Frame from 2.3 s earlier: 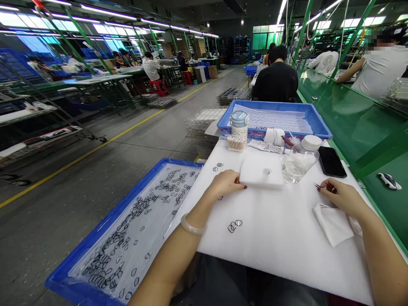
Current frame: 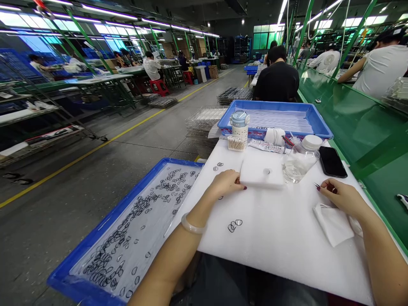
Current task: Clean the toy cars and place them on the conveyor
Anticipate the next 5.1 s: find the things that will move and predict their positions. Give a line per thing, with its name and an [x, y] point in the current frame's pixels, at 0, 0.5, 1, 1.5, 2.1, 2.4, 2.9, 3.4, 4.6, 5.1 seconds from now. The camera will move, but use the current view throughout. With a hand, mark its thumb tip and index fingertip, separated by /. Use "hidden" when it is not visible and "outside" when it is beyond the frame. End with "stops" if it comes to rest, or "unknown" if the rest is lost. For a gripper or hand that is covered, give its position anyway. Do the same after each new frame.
black and white toy car: [404, 201] [404, 201] hidden hidden hidden hidden hidden hidden hidden outside
black tweezers with yellow band: [325, 189] [325, 188] [324, 188] [325, 188] [324, 188] [325, 188] [325, 188] [325, 188] [336, 199] [336, 199]
left hand: [245, 188]/[238, 187] [244, 189]/[238, 187] [244, 189]/[238, 186] [244, 189]/[238, 186] [244, 189]/[238, 186] [244, 189]/[238, 186] [244, 190]/[238, 186] [244, 190]/[238, 186] [238, 200]/[229, 191] [187, 263]/[189, 237]
right hand: [319, 189]/[322, 191] [319, 189]/[323, 190] [318, 189]/[323, 190] [319, 189]/[323, 190] [319, 189]/[323, 190] [319, 189]/[322, 190] [320, 189]/[323, 191] [320, 189]/[323, 191] outside outside

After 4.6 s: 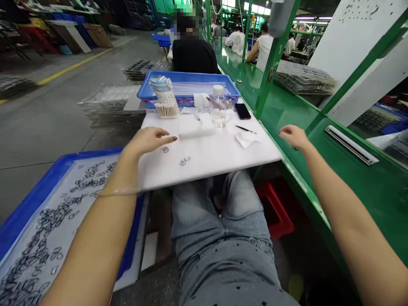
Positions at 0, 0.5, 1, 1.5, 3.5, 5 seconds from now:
black and white toy car: hidden [296, 148] [271, 131] [212, 162] [217, 160] [219, 164]
left hand: [177, 141]/[169, 142] [144, 175]/[141, 176] [203, 164]/[205, 158] [210, 169]/[211, 153] [221, 155]/[216, 153] [221, 165]/[216, 154]
right hand: [278, 135]/[279, 133] [298, 150]/[302, 150] [269, 137]/[271, 131] [200, 126]/[198, 119] unknown

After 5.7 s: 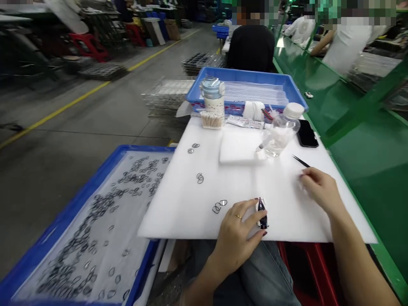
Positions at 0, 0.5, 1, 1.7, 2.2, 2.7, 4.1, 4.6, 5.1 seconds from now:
white cleaning cloth: hidden hidden [349, 148] [340, 149] hidden hidden [263, 209] [284, 211] [278, 212]
clear bottle with white cap: [282, 132] [282, 132] [282, 132] [314, 135] hidden hidden [288, 137] stops
small black-rimmed clear window piece: [223, 203] [223, 202] [222, 203] hidden hidden [238, 207] [250, 213] [261, 218] [261, 214]
left hand: [260, 229]/[267, 215] [219, 202]/[222, 197] [219, 202]/[224, 200] [222, 204]/[236, 207] [229, 207]/[237, 211] [235, 208]/[242, 210] [253, 215]/[250, 213] [259, 217]/[263, 214] [260, 219]/[262, 207]

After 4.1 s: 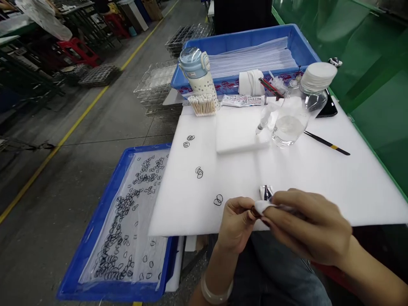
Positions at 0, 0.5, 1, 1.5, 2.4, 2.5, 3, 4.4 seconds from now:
black and white toy car: [266, 194] [266, 194] [270, 201] [269, 201] [269, 201] [269, 200] [269, 200] [269, 204]
white cleaning cloth: [268, 207] [293, 203] [289, 206] [291, 208] [288, 205] [289, 206] [291, 206] [286, 212]
small black-rimmed clear window piece: [254, 209] [271, 209] [270, 204] hidden hidden hidden hidden hidden
left hand: [257, 213]/[254, 208] [267, 208]/[272, 205] [269, 209]/[270, 197] [265, 207]/[268, 194] [267, 209]/[268, 195] [267, 209]/[268, 195] [267, 208]/[267, 194] [263, 207]/[271, 189]
right hand: [271, 217]/[265, 221] [287, 198]/[283, 198] [281, 202]/[278, 202] [279, 202]/[277, 203] [278, 200]/[278, 201] [278, 200]/[278, 201] [278, 202]/[278, 201] [284, 216]/[279, 214]

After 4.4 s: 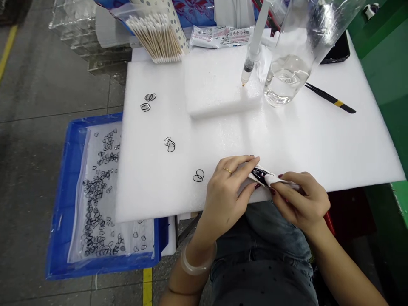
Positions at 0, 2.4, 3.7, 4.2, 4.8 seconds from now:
black and white toy car: [261, 177] outside hidden hidden hidden
black and white toy car: [371, 10] [398, 81] [265, 188] [269, 183] [268, 183]
white cleaning cloth: [275, 180] [298, 154] stops
clear plastic syringe: [254, 44] [254, 44] [280, 85] [303, 120] [341, 179]
left hand: [253, 179]/[262, 158] [246, 177]/[255, 173] [273, 195]/[270, 171] [285, 191]/[270, 171] [282, 189]/[270, 176]
right hand: [276, 187]/[271, 186] [396, 88]/[403, 87] [258, 92]/[247, 85] unknown

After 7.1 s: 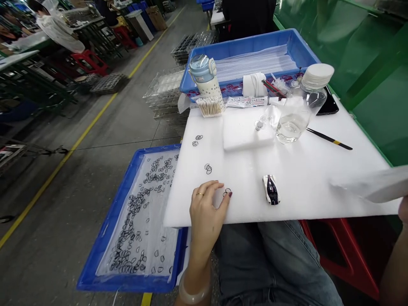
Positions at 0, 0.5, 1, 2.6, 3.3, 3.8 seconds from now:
white cleaning cloth: hidden hidden [362, 221] [275, 209] [290, 192] [288, 191]
small black-rimmed clear window piece: [228, 191] [231, 192] [248, 194] [263, 208] [272, 191] hidden
left hand: [226, 192]/[226, 188] [232, 192]/[231, 190] [252, 195]/[249, 191] [265, 205]/[263, 203] [274, 195]/[273, 186] [266, 194]/[269, 181]

